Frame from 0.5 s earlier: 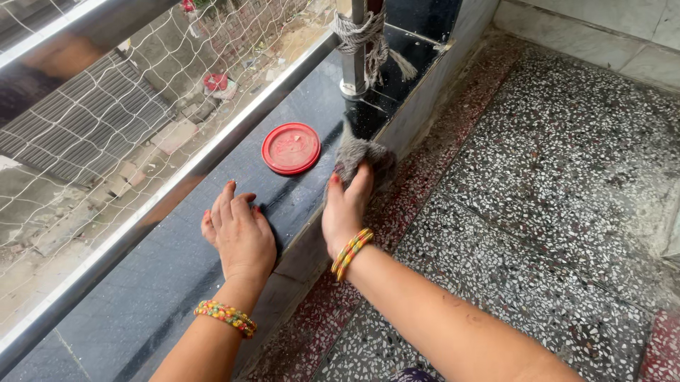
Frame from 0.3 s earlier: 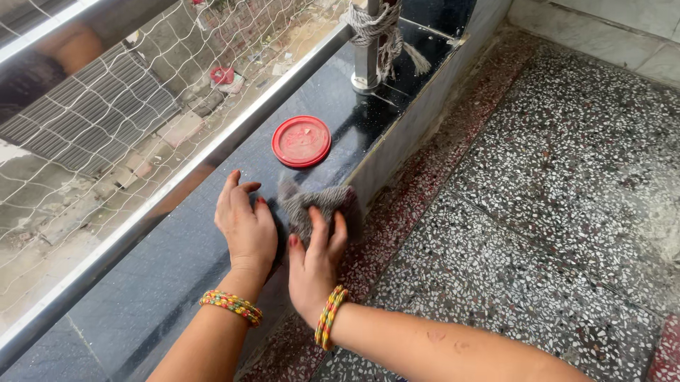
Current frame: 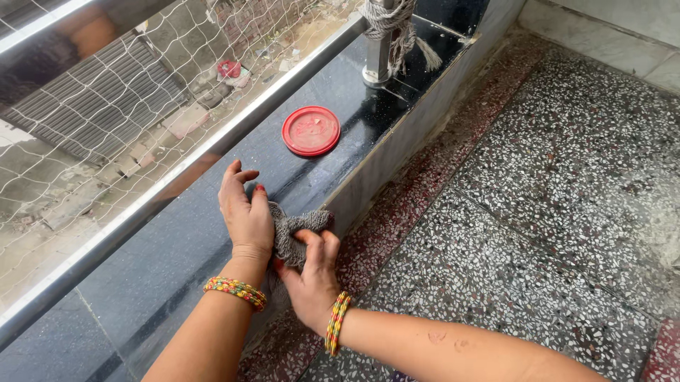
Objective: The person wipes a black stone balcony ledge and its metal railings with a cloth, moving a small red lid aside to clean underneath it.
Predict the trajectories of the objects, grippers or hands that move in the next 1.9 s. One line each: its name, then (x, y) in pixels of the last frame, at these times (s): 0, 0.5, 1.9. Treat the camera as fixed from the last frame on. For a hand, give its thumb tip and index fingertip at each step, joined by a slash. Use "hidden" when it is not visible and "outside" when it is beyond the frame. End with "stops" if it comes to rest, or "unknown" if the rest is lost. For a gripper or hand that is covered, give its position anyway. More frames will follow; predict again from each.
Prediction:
gray cleaning cloth: (299, 232) (367, 155) (374, 105)
left hand: (259, 189)/(255, 177) (264, 196)/(260, 183) (289, 200)/(267, 182)
right hand: (283, 258)/(306, 229) (380, 145)/(393, 145) (356, 120)/(363, 104)

